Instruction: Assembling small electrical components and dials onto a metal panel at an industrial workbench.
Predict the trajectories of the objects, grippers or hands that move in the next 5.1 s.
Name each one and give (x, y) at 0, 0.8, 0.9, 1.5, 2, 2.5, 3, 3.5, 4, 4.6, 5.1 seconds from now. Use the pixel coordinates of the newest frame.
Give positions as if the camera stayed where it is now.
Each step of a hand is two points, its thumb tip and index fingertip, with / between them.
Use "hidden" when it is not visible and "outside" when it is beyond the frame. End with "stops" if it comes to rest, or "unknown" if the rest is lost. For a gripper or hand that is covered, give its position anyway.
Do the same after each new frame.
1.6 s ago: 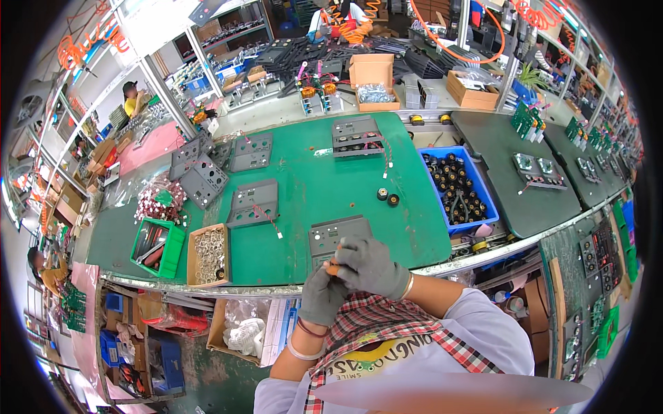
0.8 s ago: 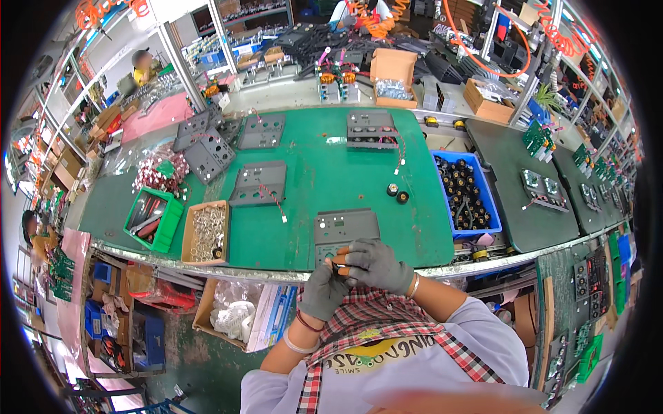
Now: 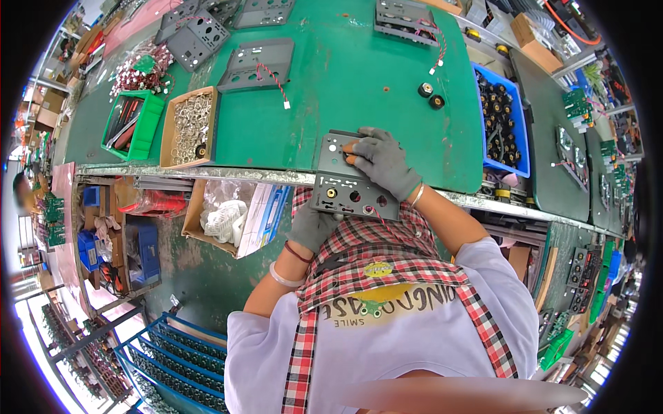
grey metal panel with red wire: (350, 178) (368, 155) (373, 153) (371, 150) (369, 153) (366, 151) (370, 147) (367, 148) (362, 156) (370, 132) (370, 132)
black terminal knob with brass center: (331, 194) hidden hidden hidden hidden hidden hidden hidden (331, 197) (335, 139) (335, 139)
left hand: (322, 194)/(331, 190) (317, 189)/(334, 177) (318, 188)/(334, 177) (320, 184)/(334, 174) (321, 181)/(331, 181) (320, 181)/(332, 178) (321, 178)/(337, 174) (326, 180)/(341, 170) (327, 178)/(340, 173) (309, 143)/(302, 145) unknown
right hand: (352, 158)/(350, 146) (337, 198)/(333, 190) (334, 202)/(327, 190) (334, 190)/(328, 180) (335, 182)/(338, 171) (341, 186)/(340, 175) (342, 186)/(337, 177) (341, 174)/(349, 168) (349, 181)/(350, 170) (416, 111)/(423, 90) (417, 104)/(423, 80)

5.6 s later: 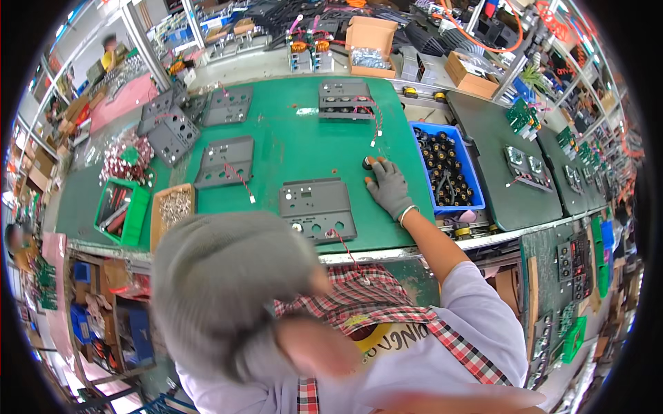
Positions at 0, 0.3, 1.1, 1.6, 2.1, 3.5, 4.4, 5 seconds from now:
grey metal panel with red wire: (318, 210) (318, 210) (318, 210) (318, 210) (318, 210) (320, 240) (308, 238) (311, 238)
black terminal knob with brass center: (296, 228) (296, 228) hidden hidden hidden (299, 248) (291, 263) (294, 260)
black terminal knob with brass center: (368, 162) (368, 162) (352, 158) (371, 187) (339, 222) (309, 274) hidden hidden
left hand: (267, 355)/(248, 274) outside (302, 248)/(306, 238) (327, 231)/(321, 218) (336, 224)/(331, 209) (300, 274)/(312, 272) (302, 281)/(312, 264) (303, 276)/(316, 261)
right hand: (366, 179)/(369, 159) (365, 178)/(369, 159) (357, 168)/(355, 155) (387, 189)/(372, 174) (344, 227)/(341, 211) (312, 217)/(309, 209) (316, 270)/(305, 261) (322, 277)/(314, 265)

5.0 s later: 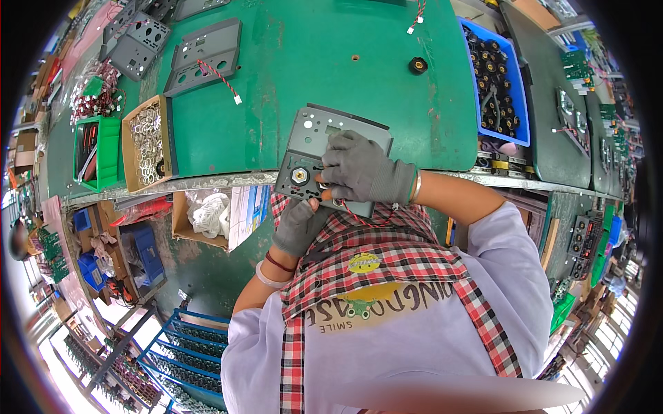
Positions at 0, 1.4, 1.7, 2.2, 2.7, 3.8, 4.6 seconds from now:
black terminal knob with brass center: (417, 66) (417, 66) (418, 67) (418, 68) (419, 69) hidden (337, 182)
left hand: (311, 199)/(327, 175) (263, 264)/(254, 263) (247, 267)/(239, 263) (237, 274)/(231, 267) (256, 242)/(252, 233) (339, 172)/(349, 148) (323, 167)/(341, 146)
right hand: (334, 194)/(325, 179) (407, 73)/(410, 56) (405, 73)/(405, 57) (405, 72)/(406, 56) (406, 71)/(419, 54) (336, 167)/(352, 149) (348, 176)/(341, 157)

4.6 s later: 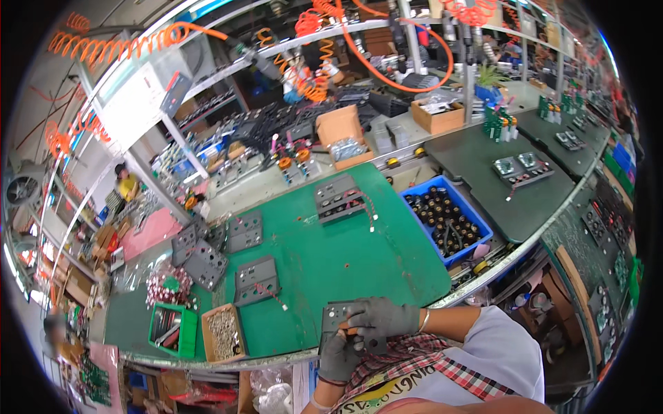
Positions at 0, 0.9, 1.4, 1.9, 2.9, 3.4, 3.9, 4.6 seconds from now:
grey metal panel with red wire: (338, 316) (338, 316) (343, 338) (335, 336) (338, 325) stops
black terminal knob with brass center: (335, 346) (335, 346) (323, 347) (313, 343) (319, 337) stops
black terminal knob with brass center: (353, 346) (353, 346) (339, 352) (328, 350) (338, 342) stops
black terminal knob with brass center: (352, 336) (353, 360) (363, 354) (352, 352) hidden hidden (359, 347) hidden
left hand: (341, 331)/(352, 319) (344, 360)/(354, 359) (366, 369)/(369, 362) (342, 361)/(353, 353) (347, 354)/(359, 341) stops
right hand: (359, 332)/(351, 323) (353, 316)/(345, 308) (339, 320)/(337, 314) (336, 317)/(333, 312) (363, 351)/(358, 346) (366, 348)/(362, 346) (363, 343)/(367, 334) (363, 346)/(361, 338)

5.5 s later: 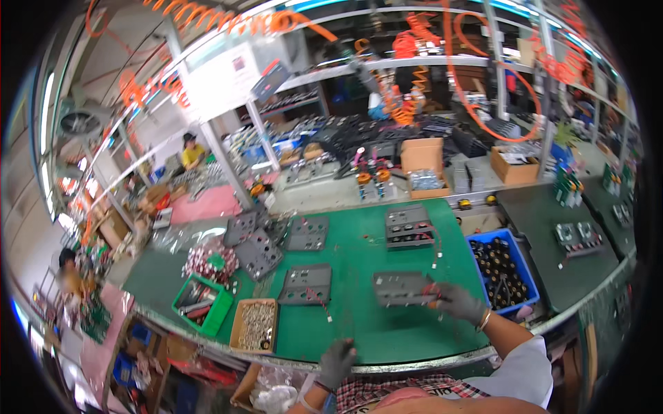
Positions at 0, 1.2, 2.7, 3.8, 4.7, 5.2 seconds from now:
grey metal panel with red wire: (403, 289) (414, 213) stops
grey metal panel with red wire: (306, 285) (327, 301) (389, 326) stops
black terminal knob with brass center: hidden hidden hidden hidden (417, 326) (406, 345)
left hand: (355, 349)/(349, 340) (348, 322)/(344, 316) (393, 359)/(391, 355) (387, 358)/(378, 357) (388, 337)/(387, 329) (409, 354)/(399, 346)
right hand: (432, 304)/(427, 291) (496, 280)/(496, 278) (492, 291)/(491, 288) (442, 295)/(438, 290) (419, 339)/(417, 319) (411, 340)/(414, 337)

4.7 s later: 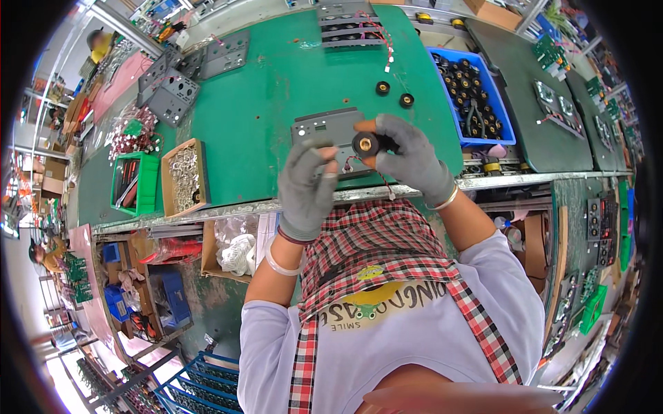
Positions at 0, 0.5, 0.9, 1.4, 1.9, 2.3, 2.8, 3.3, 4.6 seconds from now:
grey metal panel with red wire: (329, 135) (329, 135) (329, 135) (329, 135) (329, 135) (330, 154) (338, 201) (338, 175) (337, 169)
black terminal knob with brass center: (365, 144) (354, 171) (334, 180) (336, 199) (327, 203) (333, 220) (323, 216) hidden hidden
left hand: (326, 161)/(324, 151) (360, 184)/(345, 173) (314, 186)/(341, 177) (323, 198)/(350, 189) (312, 197)/(336, 191) (317, 216)/(334, 215) (316, 221)/(323, 213) (300, 217)/(320, 200) (300, 209)/(315, 198)
right hand: (371, 161)/(364, 134) (360, 164)/(363, 160) (355, 180)/(358, 162) (354, 200)/(348, 184) (341, 210)/(335, 193) (318, 128)/(314, 121) (323, 184)/(317, 172) (324, 204)/(318, 198) (328, 209)/(320, 203)

